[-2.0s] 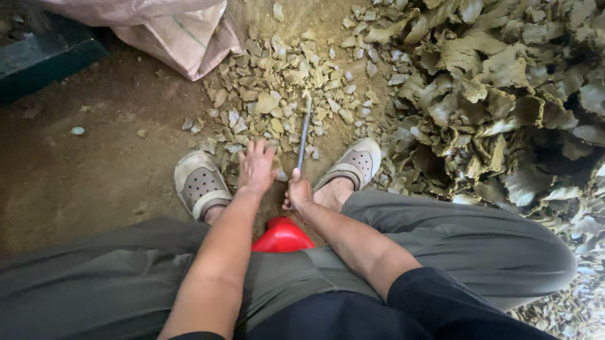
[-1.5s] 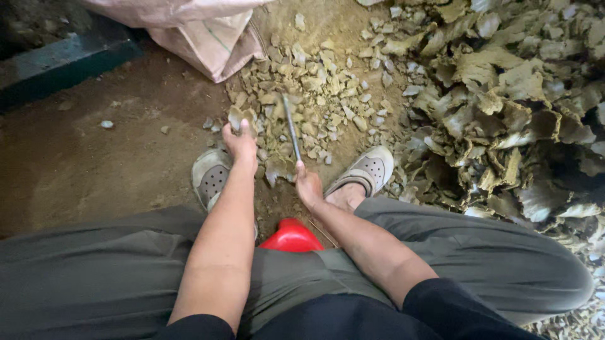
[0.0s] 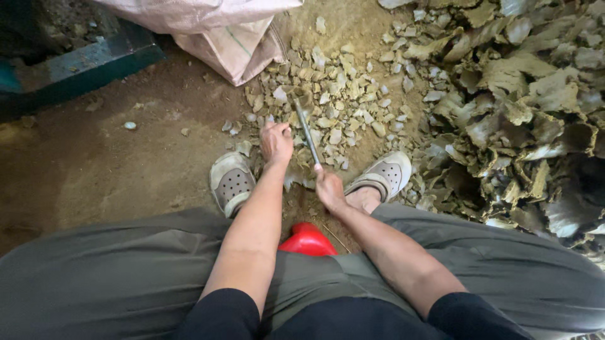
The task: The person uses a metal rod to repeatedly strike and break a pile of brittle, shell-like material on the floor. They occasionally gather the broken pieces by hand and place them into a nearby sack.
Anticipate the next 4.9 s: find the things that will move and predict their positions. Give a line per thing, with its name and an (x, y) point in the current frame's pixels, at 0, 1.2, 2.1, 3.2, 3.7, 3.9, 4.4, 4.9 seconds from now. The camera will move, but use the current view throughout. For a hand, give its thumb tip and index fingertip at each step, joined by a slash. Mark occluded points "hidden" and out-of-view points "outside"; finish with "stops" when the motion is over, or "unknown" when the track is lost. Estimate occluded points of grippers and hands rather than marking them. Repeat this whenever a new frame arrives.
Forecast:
metal rod: (307, 134) (324, 126) (308, 136) (356, 126) (334, 125) (330, 124) (312, 140) (323, 125)
left hand: (288, 127)/(286, 123) (288, 164)/(293, 153) (292, 175)/(286, 166) (291, 122)/(286, 119) (290, 118)/(284, 113) (290, 118)/(284, 114) (291, 116)/(287, 113) (294, 116)/(292, 116)
right hand: (319, 165)/(321, 179) (323, 167)/(323, 183) (317, 171)/(317, 187) (351, 158)/(342, 174) (337, 165)/(337, 179) (337, 162)/(337, 178) (325, 171)/(327, 188) (329, 168)/(331, 187)

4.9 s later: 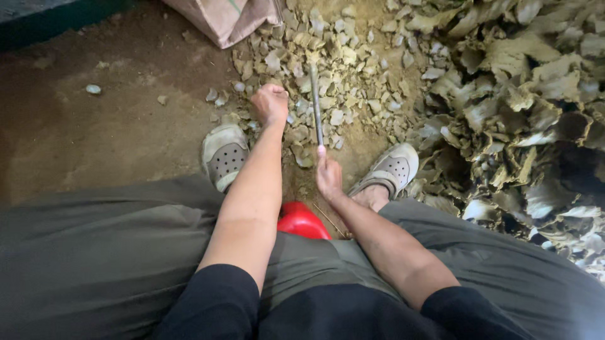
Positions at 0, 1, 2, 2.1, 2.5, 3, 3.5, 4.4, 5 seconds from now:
metal rod: (316, 106) (318, 113) (356, 78) (362, 83) (323, 107) (320, 116) (308, 133) (343, 177) (343, 160)
left hand: (286, 95)/(283, 95) (271, 83)/(269, 77) (275, 90)/(275, 82) (275, 92)/(275, 84) (272, 100)/(275, 95) (260, 99)/(254, 100) (284, 133)/(271, 125) (295, 133)/(286, 132) (301, 149)/(291, 134)
right hand: (320, 152)/(321, 172) (326, 154)/(327, 171) (354, 117)/(348, 133) (354, 128)/(348, 141) (331, 147)/(331, 159) (331, 150)/(330, 164) (327, 162)/(328, 174) (362, 205)/(364, 191) (365, 185)/(369, 181)

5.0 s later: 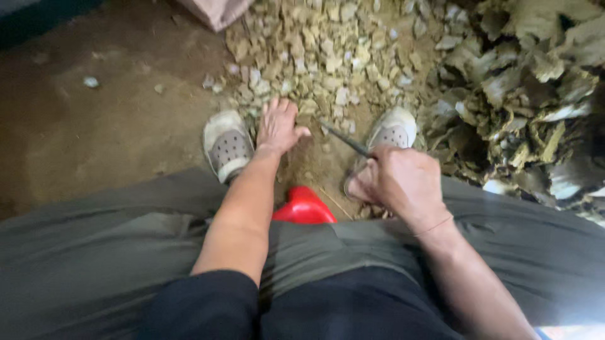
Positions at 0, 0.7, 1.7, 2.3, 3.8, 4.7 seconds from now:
metal rod: (347, 141) (364, 68) (346, 66) (384, 79) (309, 46) (335, 38)
left hand: (305, 130)/(295, 115) (265, 76)/(249, 67) (308, 156)/(323, 136) (289, 165)/(301, 150) (255, 66)/(246, 36) (271, 46)/(258, 32)
right hand: (370, 166)/(375, 162) (372, 133)/(369, 153) (352, 111)/(345, 125) (377, 99)/(367, 115) (327, 108)/(325, 119) (345, 74)/(342, 96)

